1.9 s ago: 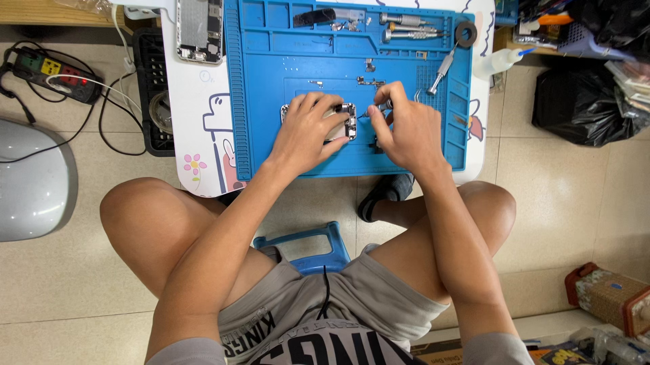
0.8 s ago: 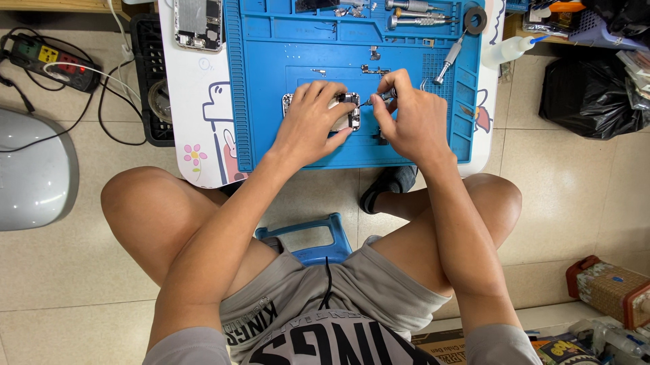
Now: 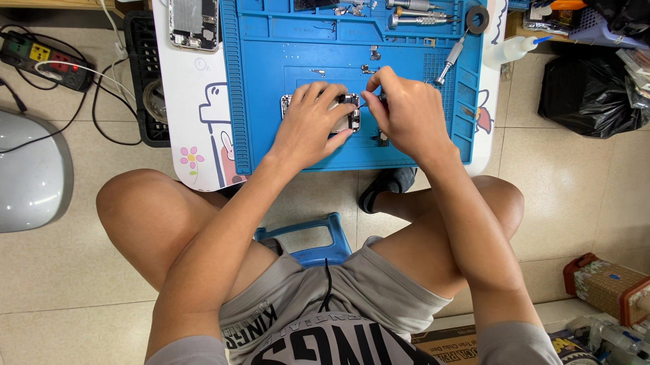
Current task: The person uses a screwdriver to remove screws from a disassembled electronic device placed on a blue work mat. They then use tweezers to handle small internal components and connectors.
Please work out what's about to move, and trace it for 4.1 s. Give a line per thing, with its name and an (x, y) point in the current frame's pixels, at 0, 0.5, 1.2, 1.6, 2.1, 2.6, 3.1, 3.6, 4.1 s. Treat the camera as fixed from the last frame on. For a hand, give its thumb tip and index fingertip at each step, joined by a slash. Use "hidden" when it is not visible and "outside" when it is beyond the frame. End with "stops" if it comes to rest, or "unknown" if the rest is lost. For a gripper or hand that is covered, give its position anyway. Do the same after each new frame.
right hand: (366, 92)/(376, 91) (371, 90)/(377, 90) (371, 89)/(376, 89) (369, 95)/(366, 84) (372, 89)/(372, 86) (372, 95)/(370, 83) (368, 99)/(375, 87) (376, 106)/(376, 92) (373, 106)/(375, 90)

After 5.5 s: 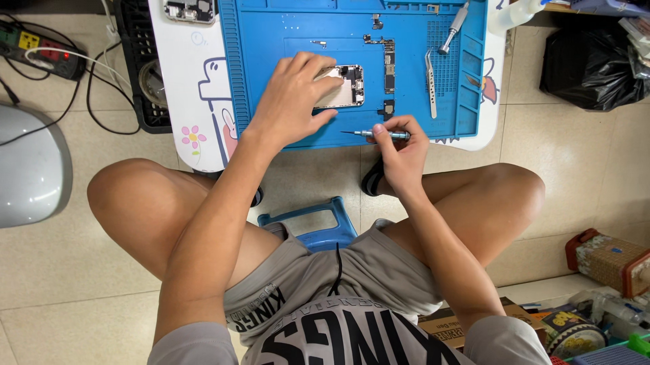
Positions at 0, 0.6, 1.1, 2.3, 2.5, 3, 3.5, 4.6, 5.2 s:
blue precision screwdriver: (384, 134) (372, 131) (372, 130) (373, 130) (374, 130) (374, 131) (374, 130) (420, 103) (401, 78)
left hand: (335, 113)/(339, 82) (331, 111)/(338, 87) (337, 118)/(338, 86) (337, 122)/(342, 80) (337, 122)/(342, 80) (339, 124)/(342, 80) (338, 124)/(342, 81) (339, 112)/(343, 74) (356, 104)/(356, 84)
right hand: (376, 124)/(382, 129) (367, 123)/(372, 125) (366, 121)/(372, 125) (366, 121)/(372, 125) (365, 121)/(371, 125) (366, 121)/(372, 125) (368, 120)/(373, 124) (411, 92)/(432, 85) (387, 71)/(390, 54)

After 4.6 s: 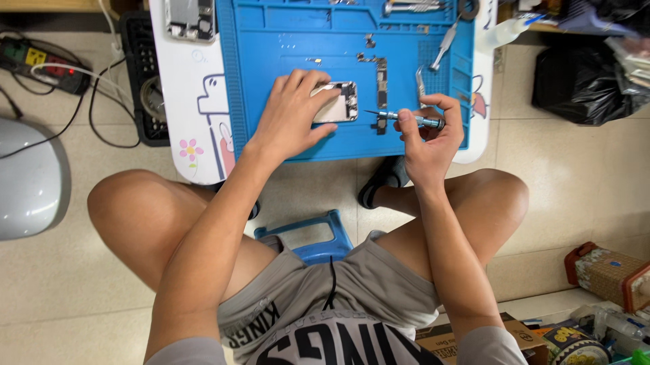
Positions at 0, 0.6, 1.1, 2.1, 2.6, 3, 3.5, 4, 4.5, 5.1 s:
blue precision screwdriver: (410, 119) (393, 95) (389, 97) (386, 96) (381, 97) (377, 93) (380, 94) (381, 95) (375, 94) (373, 98)
left hand: (334, 127)/(337, 91) (350, 120)/(350, 101) stops
right hand: (402, 108)/(422, 102) (379, 89)/(382, 72) (373, 91)/(376, 76) (373, 90)/(373, 72) (367, 87)/(371, 83) (366, 90)/(365, 80) (368, 89)/(366, 81) (367, 87)/(368, 81) (366, 83)/(368, 77) (364, 88)/(360, 81)

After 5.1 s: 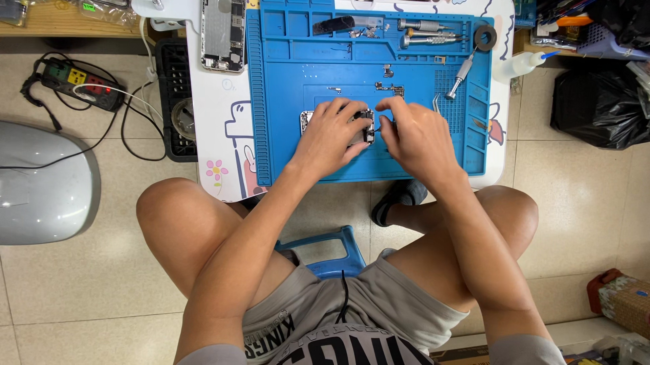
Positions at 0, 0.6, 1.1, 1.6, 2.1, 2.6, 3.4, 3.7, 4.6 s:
right hand: (383, 116)/(380, 110) (388, 119)/(385, 111) (384, 124)/(381, 114) (386, 121)/(383, 114) (388, 119)/(388, 112) (387, 130)/(387, 117) (384, 120)/(390, 113) stops

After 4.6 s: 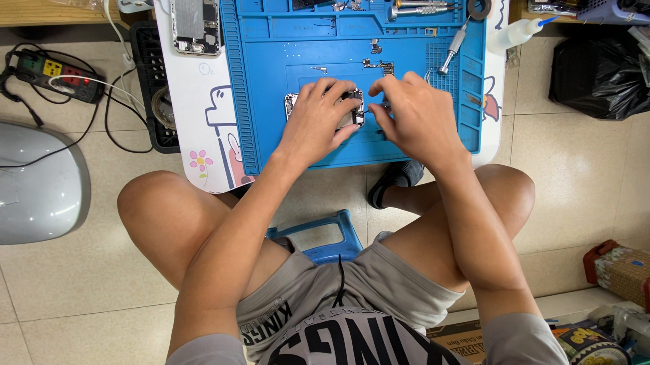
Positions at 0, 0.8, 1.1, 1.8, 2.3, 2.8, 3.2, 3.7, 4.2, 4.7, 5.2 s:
blue precision screwdriver: (387, 106) (387, 108) (391, 106) (391, 105) (392, 106) (392, 106) (392, 107) (406, 113) (411, 153) (389, 160) (385, 159)
left hand: (354, 129)/(354, 107) (353, 129)/(355, 107) (353, 129)/(355, 107) (353, 128)/(355, 107) (353, 129)/(356, 107) (353, 128)/(355, 107) (353, 129)/(355, 107) (353, 129)/(356, 108) (333, 130)/(336, 124) (334, 160)/(337, 147) (337, 159)/(340, 146)
right hand: (376, 104)/(375, 93) (377, 111)/(379, 100) (381, 104)/(387, 96) (378, 100)/(382, 89) (383, 108)/(386, 100) (385, 107)/(387, 101) (384, 108)/(386, 103) (397, 108)/(402, 106) (396, 154)/(409, 147) (380, 159)/(383, 154) (380, 154)/(379, 152)

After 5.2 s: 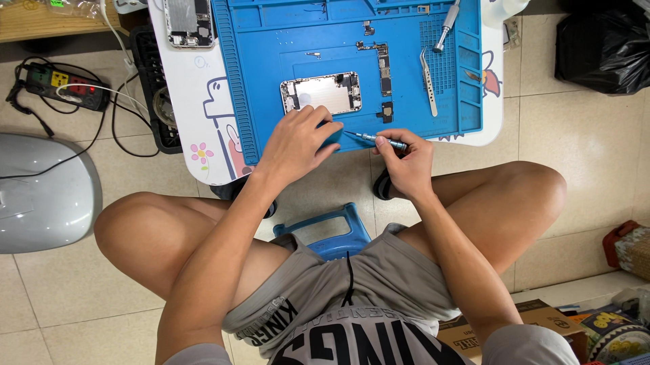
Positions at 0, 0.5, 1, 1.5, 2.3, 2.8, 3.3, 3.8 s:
blue precision screwdriver: (382, 141) (381, 141) (381, 141) (382, 142) (386, 141) (391, 138) (395, 135) (436, 109)
left hand: (334, 145)/(336, 131) (340, 141)/(341, 132) (342, 140)/(340, 133) (341, 140)/(339, 134) (341, 140)/(338, 133) (342, 140)/(338, 132) (343, 140)/(340, 130) (343, 102)/(340, 93)
right hand: (377, 136)/(375, 134) (378, 135)/(376, 134) (378, 136)/(376, 135) (378, 135)/(377, 134) (383, 134)/(382, 134) (389, 131)/(386, 132) (393, 128)/(390, 128) (447, 100)/(438, 101)

